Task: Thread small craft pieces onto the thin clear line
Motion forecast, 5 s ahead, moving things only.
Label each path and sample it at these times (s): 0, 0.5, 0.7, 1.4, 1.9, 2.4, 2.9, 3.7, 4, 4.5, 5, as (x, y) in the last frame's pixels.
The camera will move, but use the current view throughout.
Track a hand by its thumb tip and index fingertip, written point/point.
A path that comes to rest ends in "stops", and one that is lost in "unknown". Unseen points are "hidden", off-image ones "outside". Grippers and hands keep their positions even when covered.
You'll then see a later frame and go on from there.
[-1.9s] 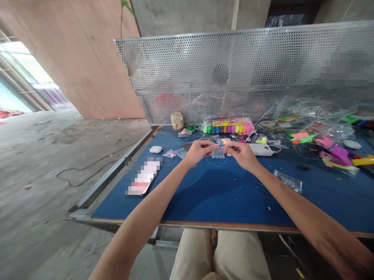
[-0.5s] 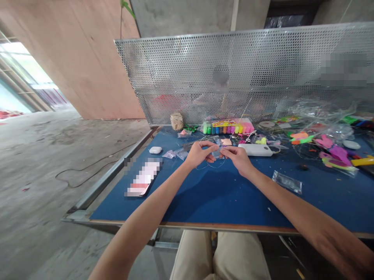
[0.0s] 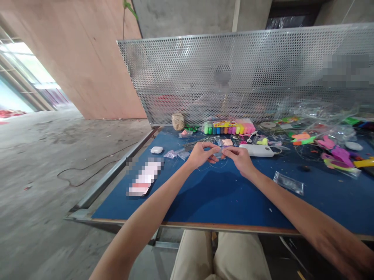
thin clear line: (219, 160) (221, 157) (222, 154) (225, 143) (222, 148) (215, 150) (209, 144) (213, 147) (217, 146) (219, 148) (224, 152)
left hand: (221, 149)/(219, 150) (222, 148)/(221, 149) (222, 148)/(221, 150) (205, 137)/(219, 138) (211, 139)/(215, 150) (211, 144)/(215, 151) (206, 142)/(209, 147) (209, 142)/(214, 145) (212, 142)/(217, 147) (215, 144)/(219, 149) (225, 153)/(223, 156)
right hand: (223, 151)/(221, 153) (227, 147)/(225, 150) (227, 147)/(225, 150) (234, 141)/(231, 142) (229, 144)/(225, 149) (221, 156)/(218, 151) (215, 163)/(213, 157) (222, 163)/(218, 164) (228, 148)/(225, 140) (230, 148)/(226, 147) (228, 151)/(224, 152)

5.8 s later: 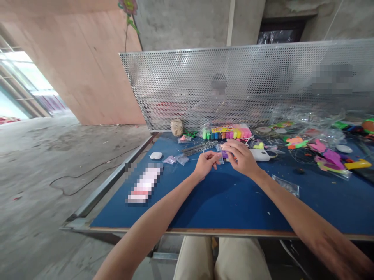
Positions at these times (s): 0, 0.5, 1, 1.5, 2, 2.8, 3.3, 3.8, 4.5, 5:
thin clear line: (221, 152) (222, 155) (221, 146) (222, 155) (222, 154) (227, 167) (219, 169) (219, 169) (221, 170) (222, 182)
left hand: (221, 154)/(220, 159) (223, 154)/(220, 159) (209, 144)/(207, 139) (219, 155)/(218, 158) (220, 153)/(220, 155) (221, 153)/(220, 159) (219, 154)/(221, 153) (219, 155)/(221, 153) (218, 153)/(218, 156) (226, 162)/(221, 167)

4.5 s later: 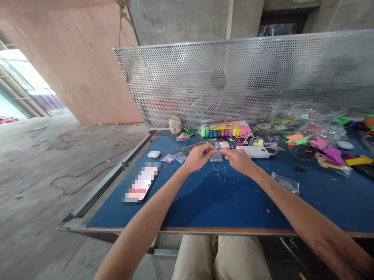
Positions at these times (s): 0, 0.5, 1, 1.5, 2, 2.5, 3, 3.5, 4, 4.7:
thin clear line: (220, 168) (220, 180) (212, 185) (211, 183) (208, 181) (209, 180) (212, 176) (213, 172) (211, 168) (210, 168)
left hand: (216, 151)/(216, 154) (224, 161)/(219, 165) (223, 174)/(219, 174) (219, 172)/(219, 171) (217, 172)/(218, 171) (216, 171)/(216, 171) (217, 165)/(216, 167) (216, 158)/(214, 160) (213, 155)/(212, 157) (212, 154)/(210, 156)

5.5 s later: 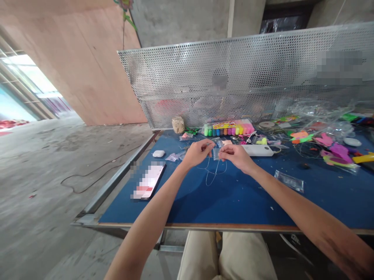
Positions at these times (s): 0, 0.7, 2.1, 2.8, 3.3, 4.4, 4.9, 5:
thin clear line: (213, 167) (231, 149) (219, 144) (219, 147) (222, 149) (224, 152) stops
left hand: (214, 144)/(214, 146) (226, 150)/(230, 144) (213, 144)/(215, 142) (217, 144)/(216, 148) (225, 153)/(222, 151) (226, 156)/(224, 157) stops
right hand: (220, 154)/(220, 154) (237, 138)/(237, 139) (229, 146)/(225, 145) (225, 147)/(223, 146) (226, 148)/(224, 146) (227, 151)/(219, 144) (227, 151)/(220, 148) (227, 151)/(220, 148)

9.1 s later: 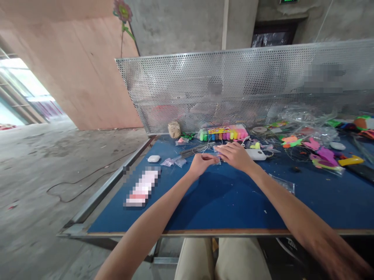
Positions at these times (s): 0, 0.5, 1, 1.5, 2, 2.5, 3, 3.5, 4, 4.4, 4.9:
thin clear line: (218, 156) (219, 156) (219, 157) (219, 158) (220, 157) (217, 155) (218, 156) (215, 148) (214, 161) (214, 164) (214, 149)
left hand: (219, 160)/(218, 159) (221, 161)/(220, 161) (221, 162)/(219, 162) (220, 163)/(219, 163) (220, 163)/(218, 162) (218, 158)/(216, 157) (219, 158)/(218, 159) (206, 147)/(199, 142) (214, 158)/(216, 153) (215, 159)/(217, 157) (209, 148)/(210, 147)
right hand: (220, 156)/(214, 149) (221, 150)/(218, 150) (220, 154)/(217, 153) (219, 155)/(218, 156) (219, 155)/(218, 157) (220, 156)/(217, 154) (221, 155)/(217, 155) (226, 149)/(223, 148) (219, 157)/(216, 157) (218, 159)/(216, 157) (220, 153)/(218, 146)

